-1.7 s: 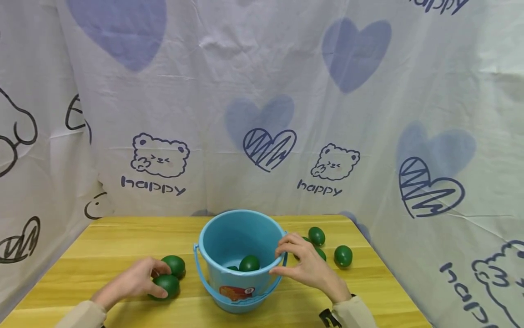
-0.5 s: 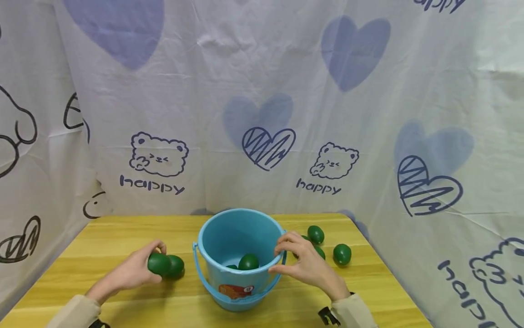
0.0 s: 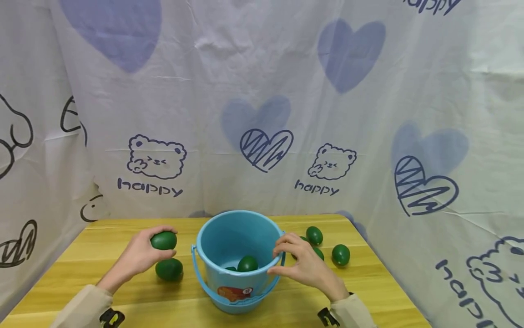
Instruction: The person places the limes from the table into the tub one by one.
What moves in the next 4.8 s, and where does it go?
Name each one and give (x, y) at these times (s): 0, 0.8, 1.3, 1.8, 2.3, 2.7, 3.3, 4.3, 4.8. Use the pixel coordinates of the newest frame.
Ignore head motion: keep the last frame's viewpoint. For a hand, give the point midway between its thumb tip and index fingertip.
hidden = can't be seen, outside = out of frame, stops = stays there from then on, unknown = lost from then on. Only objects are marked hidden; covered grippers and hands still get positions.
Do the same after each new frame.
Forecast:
green lime: (164, 241) (187, 220) (199, 219) (205, 218) (212, 220) (216, 224) (232, 259) stops
left hand: (181, 238) (200, 216) (209, 217) (213, 215) (221, 219) (224, 222) (224, 221) (209, 218) (194, 225)

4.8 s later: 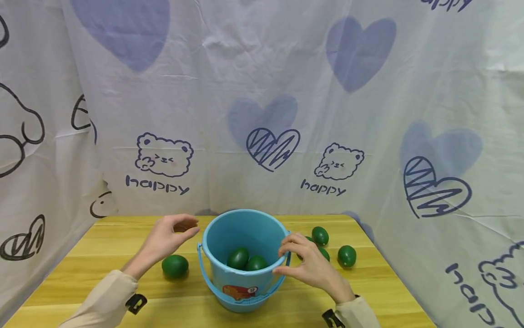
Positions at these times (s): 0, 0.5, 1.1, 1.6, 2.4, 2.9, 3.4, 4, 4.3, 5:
green lime: (175, 267) (175, 267) (175, 267) (176, 266) (178, 267) (175, 259) (175, 247) (178, 235) (180, 230) (197, 215)
left hand: (201, 223) (187, 230) (179, 244) (178, 253) (186, 260) (185, 256) (188, 246) (193, 234) (195, 227) (209, 213)

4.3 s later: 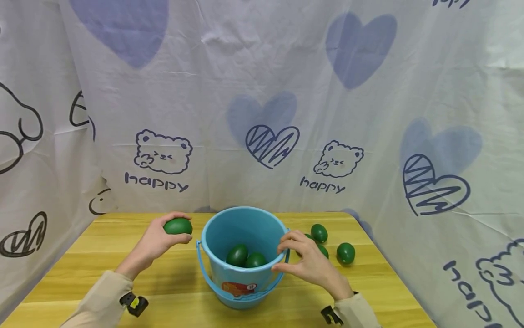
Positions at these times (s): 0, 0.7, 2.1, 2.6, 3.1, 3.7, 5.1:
green lime: (178, 228) (196, 213) (219, 233) (225, 256) stops
left hand: (193, 224) (207, 211) (225, 220) (218, 219) (207, 222) (206, 224) (220, 257)
right hand: (274, 257) (274, 257) (273, 257) (274, 257) (274, 255) (297, 229) (339, 239)

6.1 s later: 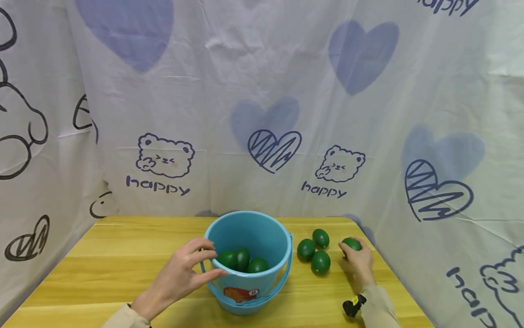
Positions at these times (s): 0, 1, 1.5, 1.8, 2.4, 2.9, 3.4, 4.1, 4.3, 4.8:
green lime: (351, 247) (320, 226) (307, 223) (303, 222) (285, 228) (272, 235) (271, 241) (263, 265) stops
right hand: (339, 236) (306, 220) (293, 218) (289, 217) (276, 223) (267, 230) (266, 235) (267, 236) (267, 236) (273, 230)

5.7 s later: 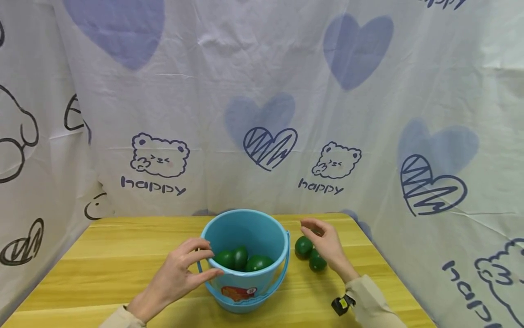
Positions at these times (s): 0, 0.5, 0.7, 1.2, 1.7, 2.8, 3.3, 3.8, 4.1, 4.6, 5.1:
green lime: (318, 260) (318, 260) (318, 260) (319, 259) (318, 259) (326, 254) (328, 243) (325, 234) (321, 230) (314, 227) (303, 224)
right hand: (297, 221) (310, 227) (312, 230) (313, 244) (309, 250) (317, 243) (320, 236) (313, 227) (309, 223) (302, 220) (291, 218)

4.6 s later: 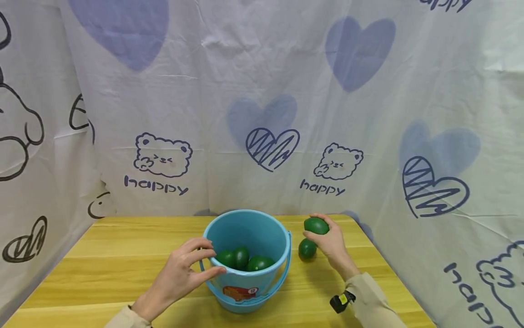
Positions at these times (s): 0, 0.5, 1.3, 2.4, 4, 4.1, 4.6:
green lime: (316, 227) (306, 224) (291, 221) (272, 221) (258, 250) stops
right hand: (303, 221) (293, 219) (282, 216) (263, 217) (296, 217) (300, 218) (308, 226)

